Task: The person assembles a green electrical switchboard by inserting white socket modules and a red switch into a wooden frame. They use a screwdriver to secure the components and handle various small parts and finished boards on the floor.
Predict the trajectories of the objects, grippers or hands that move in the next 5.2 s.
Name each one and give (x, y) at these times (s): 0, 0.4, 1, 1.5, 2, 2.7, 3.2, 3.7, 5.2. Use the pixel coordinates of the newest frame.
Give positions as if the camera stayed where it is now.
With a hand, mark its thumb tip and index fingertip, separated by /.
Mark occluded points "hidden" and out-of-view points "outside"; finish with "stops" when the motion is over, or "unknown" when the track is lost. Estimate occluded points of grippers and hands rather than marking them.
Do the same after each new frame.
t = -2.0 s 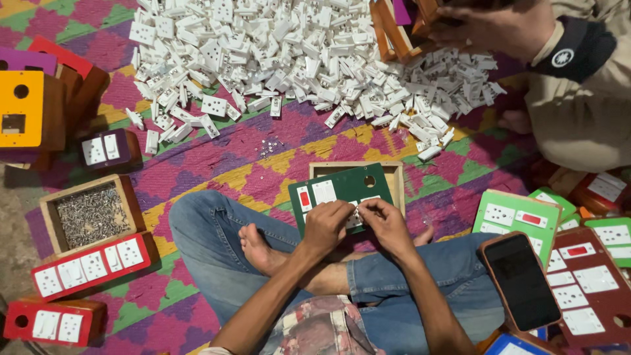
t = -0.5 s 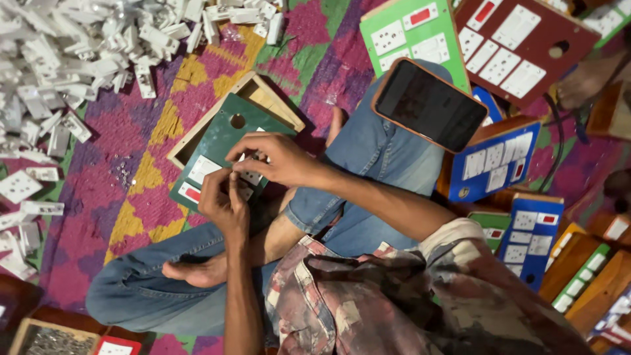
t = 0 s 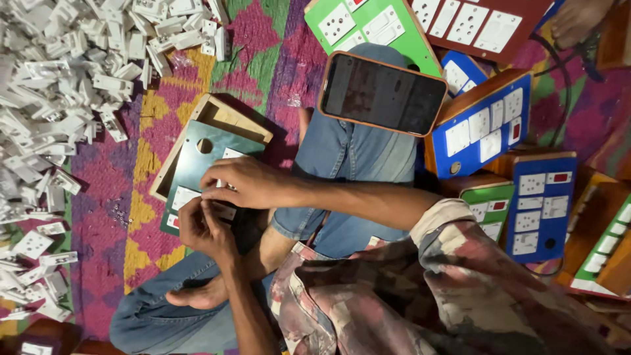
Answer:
small white and metal part: hidden hidden hidden hidden (192, 207) (192, 192) (194, 195) stops
left hand: (203, 199)/(204, 199) (205, 196)/(207, 196) (206, 200)/(205, 196) (203, 215)/(195, 207) (193, 220)/(184, 218) (192, 199)/(190, 198) (193, 199)/(193, 199) (192, 199)/(193, 199) (198, 198)/(205, 200)
right hand: (209, 196)/(209, 189) (207, 191)/(214, 186) (206, 194)/(215, 186) (206, 195)/(206, 192) (206, 201)/(203, 199) (197, 190)/(189, 187) (195, 191)/(188, 188) (197, 196)/(190, 192) (202, 197)/(194, 192)

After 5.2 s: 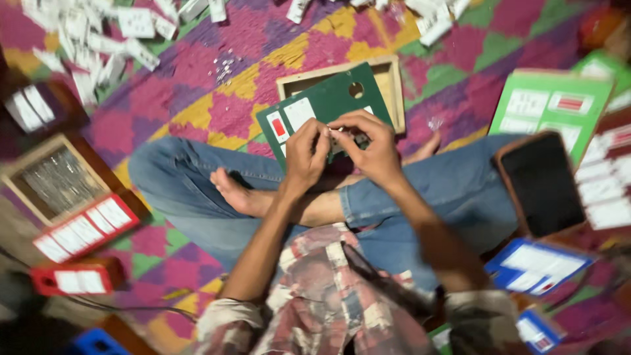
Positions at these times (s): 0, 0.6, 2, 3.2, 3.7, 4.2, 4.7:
small white and metal part: (330, 129) hidden hidden hidden (341, 137) (340, 138) (334, 137)
left hand: (326, 131)/(325, 136) (324, 120)/(324, 129) (244, 128)/(273, 131) (304, 130)/(297, 118) (334, 135)/(328, 130) (333, 130)/(325, 128) (329, 127)/(322, 127)
right hand: (337, 134)/(335, 125) (336, 121)/(335, 112) (227, 78)/(225, 73) (335, 114)/(336, 106) (355, 136)/(354, 128) (352, 132)/(352, 124) (345, 134)/(343, 124)

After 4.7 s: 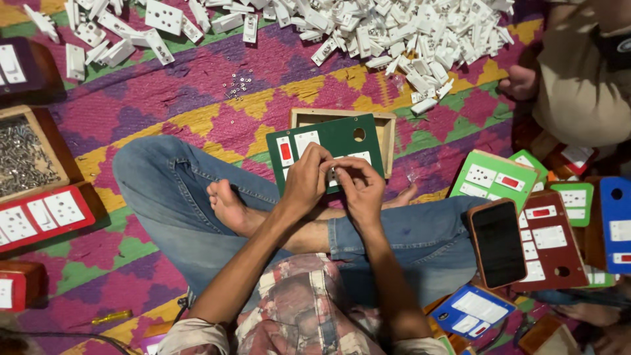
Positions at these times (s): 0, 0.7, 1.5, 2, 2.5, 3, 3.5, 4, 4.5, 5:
left hand: (332, 160)/(326, 158) (331, 157)/(327, 159) (333, 157)/(325, 163) (279, 131)/(282, 140) (279, 136)/(284, 145) (279, 133)/(283, 143) (280, 136)/(286, 149) (279, 136)/(286, 152) (281, 133)/(288, 151) (296, 142)/(300, 161)
right hand: (340, 169)/(340, 161) (339, 168)/(338, 160) (337, 173)/(338, 164) (305, 123)/(309, 118) (224, 91)/(227, 74) (230, 88)/(234, 75) (222, 99)/(219, 73) (285, 53)/(273, 16) (288, 51)/(279, 8) (330, 80)/(331, 71)

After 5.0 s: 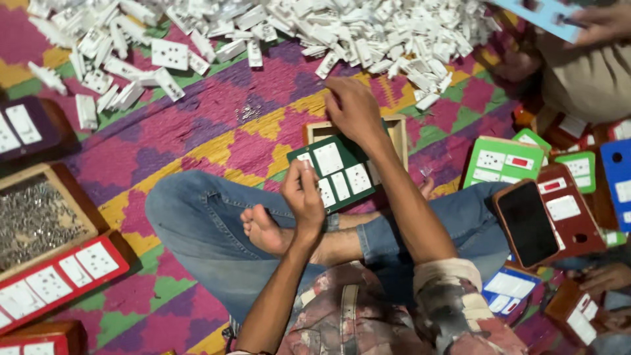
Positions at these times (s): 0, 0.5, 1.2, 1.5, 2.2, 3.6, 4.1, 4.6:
left hand: (306, 163)/(312, 180) (306, 162)/(313, 180) (315, 160)/(321, 179) (317, 161)/(324, 179) (314, 158)/(321, 176) (312, 168)/(318, 184) (359, 167)/(367, 180) (348, 155)/(354, 168)
right hand: (330, 96)/(330, 87) (392, 112)/(395, 92) (411, 89)/(413, 75) (461, 102)/(472, 88) (475, 111)/(496, 110) (443, 137)/(439, 137) (433, 123)/(434, 121) (441, 128)/(449, 120)

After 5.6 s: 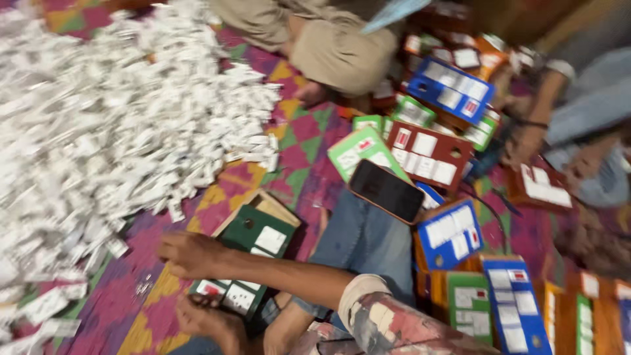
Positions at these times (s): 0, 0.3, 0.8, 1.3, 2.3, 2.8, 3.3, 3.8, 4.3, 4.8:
left hand: (178, 298)/(196, 302) (176, 302)/(194, 307) (184, 305)/(197, 304) (173, 312)/(183, 321) (163, 193)/(158, 188) (146, 198)/(146, 195) (176, 202)/(170, 190) (170, 221)/(169, 220) (175, 243)/(170, 229) (243, 299)/(234, 301)
right hand: (176, 263)/(169, 255) (171, 288)/(157, 285) (257, 260)/(254, 254) (232, 290)/(224, 288) (225, 296)/(219, 296) (228, 291)/(222, 292) (240, 289)/(235, 290) (250, 310)/(244, 303) (259, 319)/(249, 314) (247, 314)/(238, 300)

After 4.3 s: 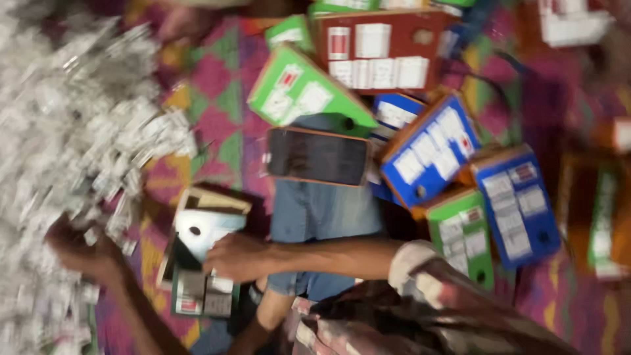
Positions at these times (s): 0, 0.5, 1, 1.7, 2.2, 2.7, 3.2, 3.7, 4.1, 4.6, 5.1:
dark green switchboard panel: (207, 262) (207, 262) (207, 262) (207, 262) (207, 262) (207, 262) (207, 262) (207, 262) (207, 262) (148, 218) (173, 220)
yellow screwdriver: outside outside outside outside outside outside (118, 307) (102, 196) (115, 192) (132, 236) hidden
small white switch module: hidden (196, 270) (159, 281) (137, 352) hidden hidden hidden hidden hidden hidden hidden
small white switch module: hidden hidden hidden hidden hidden hidden hidden hidden outside (69, 304) (114, 312)
left hand: (99, 226)/(79, 216) (195, 265)/(190, 264) (159, 291)/(157, 282) outside outside outside outside outside outside (62, 304)/(75, 294) (108, 315)/(111, 308)
right hand: (223, 272)/(212, 270) (203, 280)/(190, 268) (157, 281)/(160, 272) (142, 350)/(137, 344) (110, 302)/(104, 288) (114, 349)/(113, 348) (122, 182)/(120, 180) (124, 189)/(124, 191) (133, 187)/(134, 189) (153, 218)/(145, 211) (140, 197)/(141, 192)

